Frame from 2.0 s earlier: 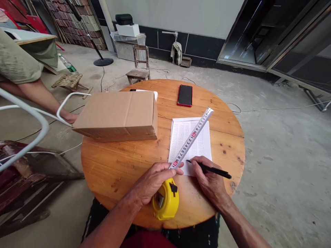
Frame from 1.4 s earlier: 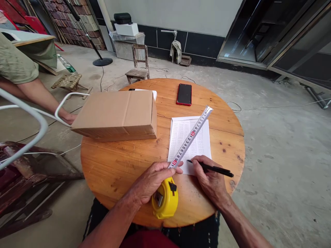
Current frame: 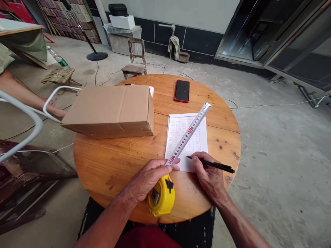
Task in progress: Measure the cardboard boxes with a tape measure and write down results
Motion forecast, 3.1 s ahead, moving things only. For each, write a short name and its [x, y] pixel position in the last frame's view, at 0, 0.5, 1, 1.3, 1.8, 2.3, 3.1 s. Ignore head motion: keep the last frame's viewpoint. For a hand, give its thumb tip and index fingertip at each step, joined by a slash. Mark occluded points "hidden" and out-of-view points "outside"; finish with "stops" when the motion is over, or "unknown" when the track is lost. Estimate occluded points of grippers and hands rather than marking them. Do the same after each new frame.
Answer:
yellow tape measure: [162, 196] [162, 196] [162, 196] [162, 196] [159, 196] [159, 196] [113, 231]
black pen: [211, 164] [209, 164] [209, 164] [217, 163] [203, 159] [197, 155] [197, 155]
left hand: [175, 167]/[181, 169] [174, 166]/[182, 166] [174, 167]/[181, 168] [174, 167]/[181, 170] [176, 170]/[181, 171] [175, 173]/[180, 169] [125, 187]/[137, 184]
right hand: [195, 157]/[191, 159] [193, 157]/[190, 160] [194, 158]/[190, 161] [201, 154]/[198, 151] [200, 152]/[193, 140] [207, 151]/[196, 139] [215, 145]/[207, 137]

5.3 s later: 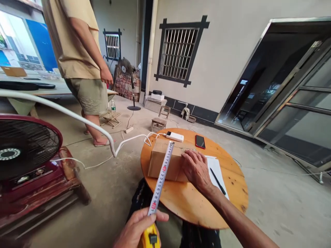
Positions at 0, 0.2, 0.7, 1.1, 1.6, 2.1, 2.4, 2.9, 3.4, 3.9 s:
yellow tape measure: [151, 237] outside outside outside outside outside outside outside [117, 225] [116, 183]
brown cardboard box: [171, 161] [172, 161] [173, 164] [173, 167] [173, 169] [173, 169] [172, 168] [172, 169] [173, 168] [168, 172]
left hand: [154, 211]/[161, 215] [157, 215]/[165, 221] [156, 226]/[166, 232] [158, 230]/[168, 235] [162, 233]/[172, 235] [165, 235]/[174, 239] [165, 237]/[173, 240] [164, 237]/[172, 245] [146, 203]/[150, 208] [140, 180]/[143, 185]
right hand: [184, 165]/[182, 156] [184, 169]/[182, 161] [185, 183]/[182, 175] [185, 191]/[181, 181] [183, 200]/[178, 189] [183, 198]/[178, 187] [183, 199]/[178, 187] [184, 199]/[178, 186] [183, 202]/[178, 188] [182, 210]/[176, 196]

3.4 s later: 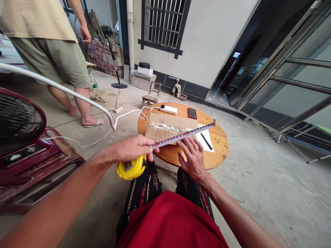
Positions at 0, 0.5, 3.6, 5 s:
yellow tape measure: [131, 167] [123, 140] [122, 124] [124, 115]
brown cardboard box: [171, 130] [167, 135] [166, 122] [166, 122]
left hand: [153, 152]/[156, 156] [145, 137]/[147, 142] [142, 120]/[139, 128] [140, 112]/[140, 119]
right hand: [182, 153]/[177, 143] [180, 160]/[175, 150] [186, 118]/[181, 111] [185, 111]/[180, 111]

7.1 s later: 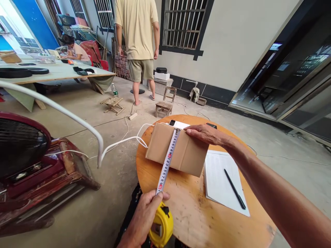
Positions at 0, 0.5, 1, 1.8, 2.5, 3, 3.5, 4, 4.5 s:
yellow tape measure: [161, 225] [163, 224] [162, 224] [162, 225] [157, 227] [155, 229] [160, 225] [158, 223] [159, 229]
brown cardboard box: [177, 149] [176, 150] [176, 150] [176, 150] [173, 159] [173, 161] [178, 143] [179, 132] [181, 130]
left hand: [164, 191]/[169, 198] [164, 190]/[170, 197] [164, 191]/[169, 197] [162, 192]/[169, 198] [158, 196]/[166, 199] [156, 199]/[163, 204] [162, 195]/[167, 204] [160, 198]/[166, 203] [163, 203]/[166, 208]
right hand: [187, 130]/[183, 135] [178, 131]/[190, 139] [179, 131]/[187, 137] [180, 132]/[187, 138] [183, 158]/[183, 144] [183, 173]/[179, 153] [187, 151]/[184, 138] [187, 135]/[186, 126] [223, 149]/[218, 147]

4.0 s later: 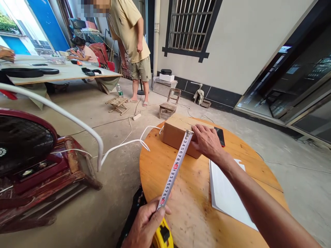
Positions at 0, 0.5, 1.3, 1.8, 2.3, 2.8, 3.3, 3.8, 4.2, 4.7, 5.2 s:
yellow tape measure: [163, 235] [164, 241] [235, 240] [235, 240] [242, 242] stops
black pen: [250, 207] [250, 207] [265, 203] [307, 218] [276, 211] [276, 220] [272, 219] stops
left hand: [166, 207]/[172, 212] [168, 212]/[171, 217] [239, 207]/[239, 215] [233, 205]/[234, 215] [240, 209]/[243, 219] [242, 211]/[246, 222] stops
right hand: [194, 139]/[193, 130] [233, 157]/[227, 153] [262, 203]/[248, 193] [293, 215]/[281, 205] [255, 202]/[252, 204] [252, 208]/[247, 209] [251, 208]/[246, 209] [251, 208]/[247, 211] [253, 208]/[248, 209] [252, 208]/[247, 208] [252, 209]/[248, 211]

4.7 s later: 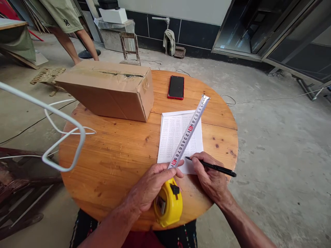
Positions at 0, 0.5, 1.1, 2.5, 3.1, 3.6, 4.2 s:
black pen: [211, 166] [210, 167] [215, 167] [212, 166] [215, 165] [215, 165] [218, 165]
right hand: [195, 159]/[190, 161] [194, 160]/[191, 163] [197, 159]/[193, 162] [196, 159]/[192, 162] [198, 158]/[194, 161] [198, 158]/[194, 161] [202, 158]/[198, 161]

